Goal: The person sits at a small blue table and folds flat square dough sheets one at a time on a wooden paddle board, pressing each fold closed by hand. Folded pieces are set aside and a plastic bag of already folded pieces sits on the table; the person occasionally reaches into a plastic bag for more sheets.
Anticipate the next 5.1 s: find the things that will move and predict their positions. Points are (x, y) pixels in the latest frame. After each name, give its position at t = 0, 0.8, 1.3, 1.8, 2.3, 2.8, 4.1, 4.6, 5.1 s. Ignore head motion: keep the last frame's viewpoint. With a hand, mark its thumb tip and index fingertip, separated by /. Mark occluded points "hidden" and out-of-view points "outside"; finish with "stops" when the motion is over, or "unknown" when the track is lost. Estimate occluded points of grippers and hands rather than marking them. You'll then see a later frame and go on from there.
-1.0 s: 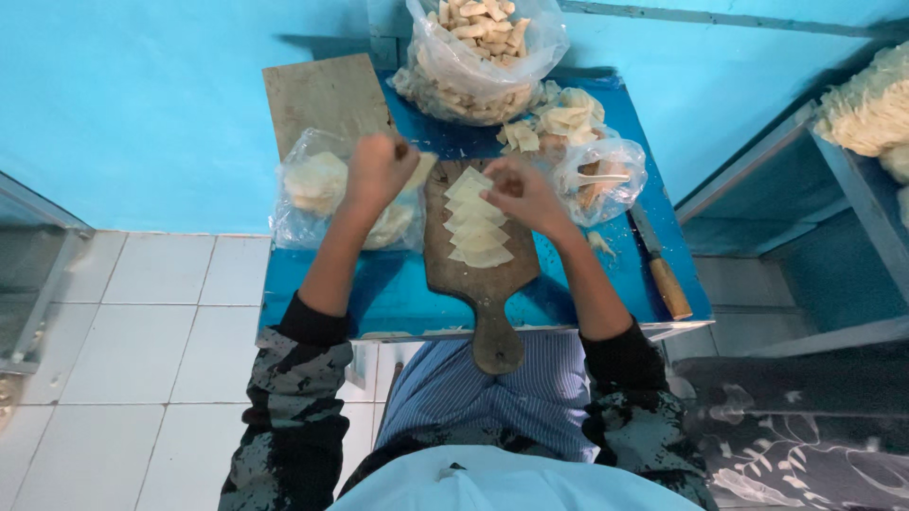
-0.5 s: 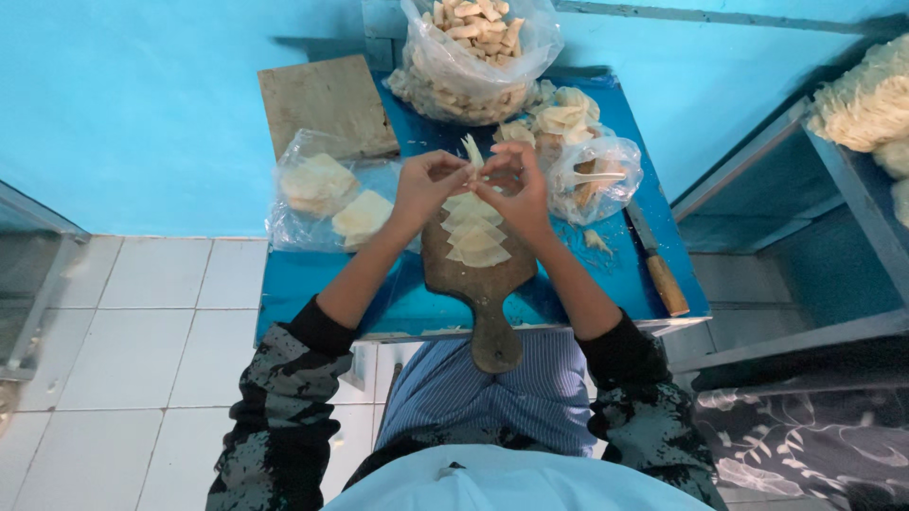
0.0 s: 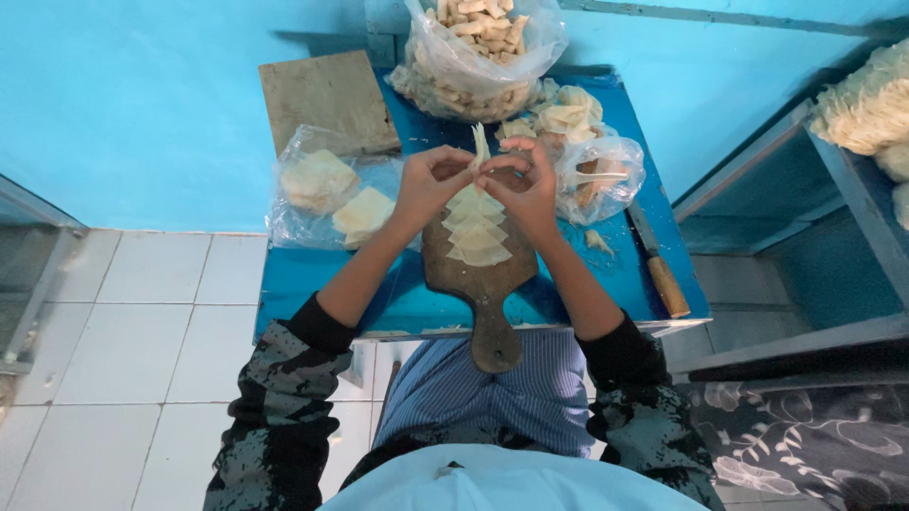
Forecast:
single square dough sheet: (479, 149) (476, 152) (479, 152) (475, 155) (451, 149) (445, 142) (483, 185) stops
thin stack of square dough sheets: (483, 148) (480, 154) (484, 153) (482, 156) (524, 145) hidden (390, 197) stops
left hand: (475, 173)/(475, 163) (475, 168)/(475, 165) (477, 170)/(476, 162) (473, 171)/(473, 164) (424, 135)/(431, 137) (426, 137)/(427, 129) (462, 267)/(469, 226) (465, 189)/(443, 180) (471, 186)/(453, 182)
right hand: (483, 182)/(505, 146) (490, 176)/(514, 142) (493, 173)/(515, 138) (491, 175)/(513, 137) (558, 144)/(570, 132) (484, 175)/(501, 128) (502, 264)/(488, 232) (618, 236)/(608, 218) (618, 250)/(604, 243)

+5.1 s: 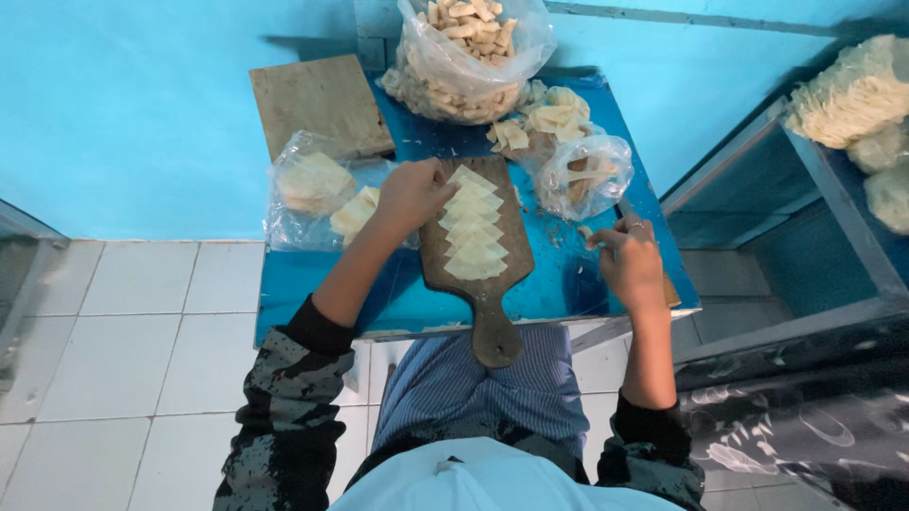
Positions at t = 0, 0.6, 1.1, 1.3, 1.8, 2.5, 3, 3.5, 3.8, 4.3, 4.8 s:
left hand: (457, 188)/(439, 185) (461, 196)/(443, 190) (458, 199)/(440, 192) (458, 198)/(440, 191) (464, 250)/(448, 214) stops
right hand: (603, 248)/(589, 241) (610, 277)/(586, 249) (615, 267)/(591, 245) (615, 260)/(594, 240) (508, 246)/(483, 236) (507, 257)/(477, 247) (504, 248)/(480, 232) (505, 242)/(475, 216) (502, 233)/(479, 213) (506, 215)/(481, 192) (497, 219)/(473, 206)

